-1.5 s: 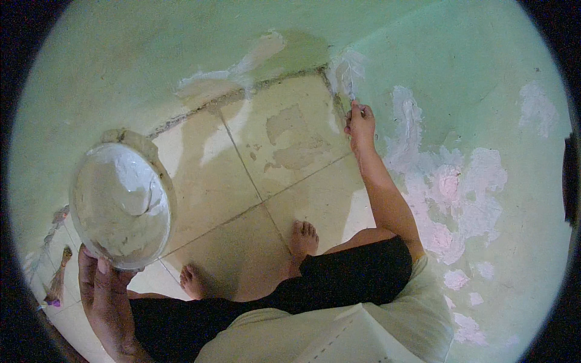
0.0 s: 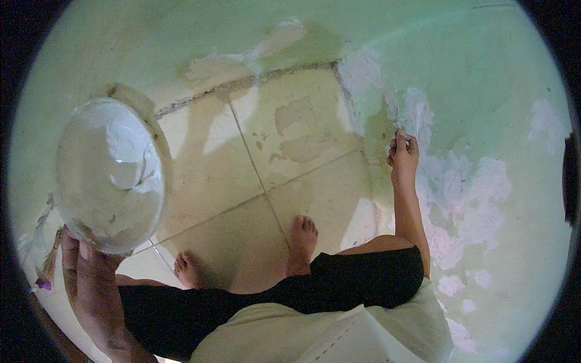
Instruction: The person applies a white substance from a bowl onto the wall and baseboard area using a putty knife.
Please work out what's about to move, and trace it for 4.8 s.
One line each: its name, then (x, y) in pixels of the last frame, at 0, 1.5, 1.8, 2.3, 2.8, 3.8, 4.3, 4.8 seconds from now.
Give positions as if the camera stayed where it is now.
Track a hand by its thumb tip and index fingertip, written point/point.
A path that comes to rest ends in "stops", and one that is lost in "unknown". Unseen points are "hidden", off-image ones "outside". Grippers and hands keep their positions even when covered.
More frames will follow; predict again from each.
clear plastic bowl of white putty: (111, 176) (75, 206) (69, 205) (71, 204) (81, 210) (70, 209) (71, 208) (70, 214)
putty knife with black handle: (396, 118) (410, 163) (394, 162) (402, 152) (396, 149) (391, 152) (401, 170) (399, 170)
left hand: (83, 246)/(82, 217) (128, 256)/(125, 243) (153, 254)/(149, 246) (171, 253)/(165, 247) (179, 253)/(173, 249) (186, 251)/(179, 251) (190, 252)/(181, 252) (184, 254)/(179, 252)
right hand: (398, 133)/(397, 136) (417, 179)/(417, 178) (398, 172)/(402, 168) (405, 157)/(413, 161) (397, 154)/(405, 155) (406, 177)/(396, 158) (410, 194)/(404, 175) (410, 194)/(402, 173)

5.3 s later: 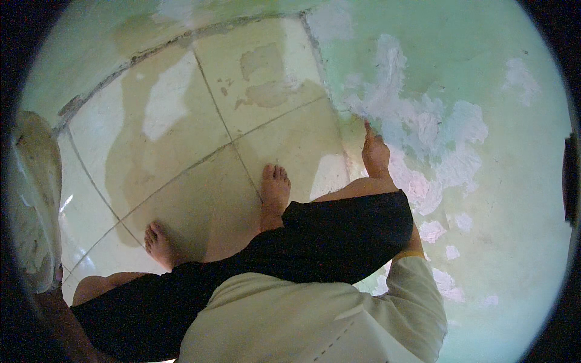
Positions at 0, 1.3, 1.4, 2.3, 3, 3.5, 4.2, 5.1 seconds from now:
clear plastic bowl of white putty: (35, 204) (37, 175) (54, 136) (173, 167) (170, 131) (113, 184) (63, 226) (61, 233)
putty knife with black handle: (365, 118) (373, 150) (370, 145) (354, 82) (239, 144) (146, 150) (47, 238) (50, 229)
left hand: (155, 223)/(149, 223) (62, 210)/(66, 199) (44, 191)/(52, 178) (139, 205)/(137, 193) (151, 164)/(149, 162) (104, 215)/(106, 213) (70, 249)/(73, 241) (70, 254)/(70, 246)
right hand: (369, 141)/(367, 122) (375, 177)/(379, 162) (371, 171)/(378, 155) (392, 130)/(395, 119) (299, 160)/(297, 141) (179, 143)/(181, 124) (50, 247)/(48, 228) (44, 225)/(47, 215)

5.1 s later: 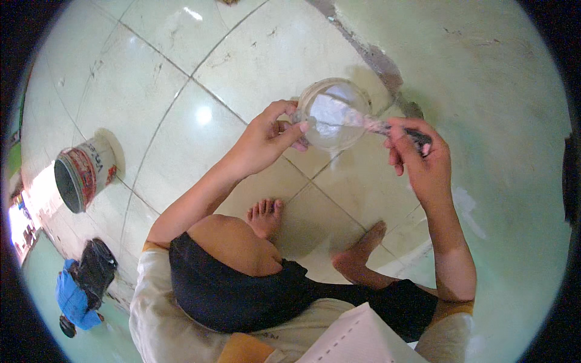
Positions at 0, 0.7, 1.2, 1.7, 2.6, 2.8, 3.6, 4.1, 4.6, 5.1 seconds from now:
clear plastic bowl of white putty: (333, 114) (324, 119) (329, 126) (328, 129) (304, 128) (308, 129) (304, 131) (309, 136) (325, 151) (323, 155)
putty knife with black handle: (365, 121) (355, 140) (352, 137) (351, 145) (428, 147) (431, 135) (436, 138) (432, 150) (465, 216) (483, 231)
left hand: (304, 126)/(301, 116) (297, 134)/(295, 122) (299, 140)/(299, 129) (301, 144)/(300, 135) (279, 145)/(278, 137) (283, 146)/(281, 138) (281, 147)/(278, 138) (284, 149)/(282, 142) (301, 153)/(289, 138) (392, 105)/(381, 101)
right hand: (392, 135)/(388, 129) (394, 156)/(387, 155) (384, 158)/(379, 153) (381, 165)/(373, 160) (437, 162)/(437, 167) (439, 150)/(440, 157) (448, 157)/(450, 163) (445, 164)/(448, 172) (478, 243)/(473, 246) (484, 268)/(480, 265)

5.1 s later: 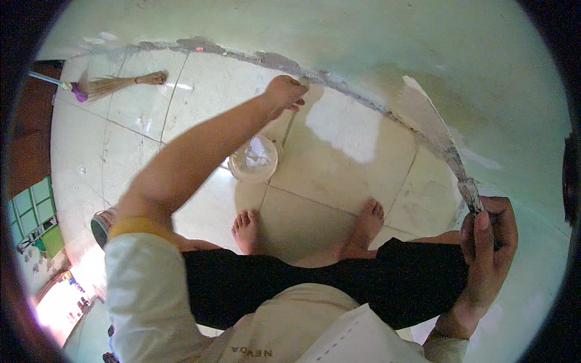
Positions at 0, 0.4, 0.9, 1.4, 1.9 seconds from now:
putty knife with black handle: (449, 154) (462, 145) (465, 150) (443, 140) (419, 139)
small paint flake: hidden hidden hidden (276, 78) (148, 180)
left hand: (309, 87)/(304, 90) (321, 74)/(320, 77) (313, 76)/(312, 80) (262, 70)/(271, 72) (138, 202)/(123, 190)
right hand: (481, 210)/(477, 209) (496, 204)/(490, 205) (498, 207)/(490, 208) (483, 191)/(477, 190) (462, 179)/(462, 184)

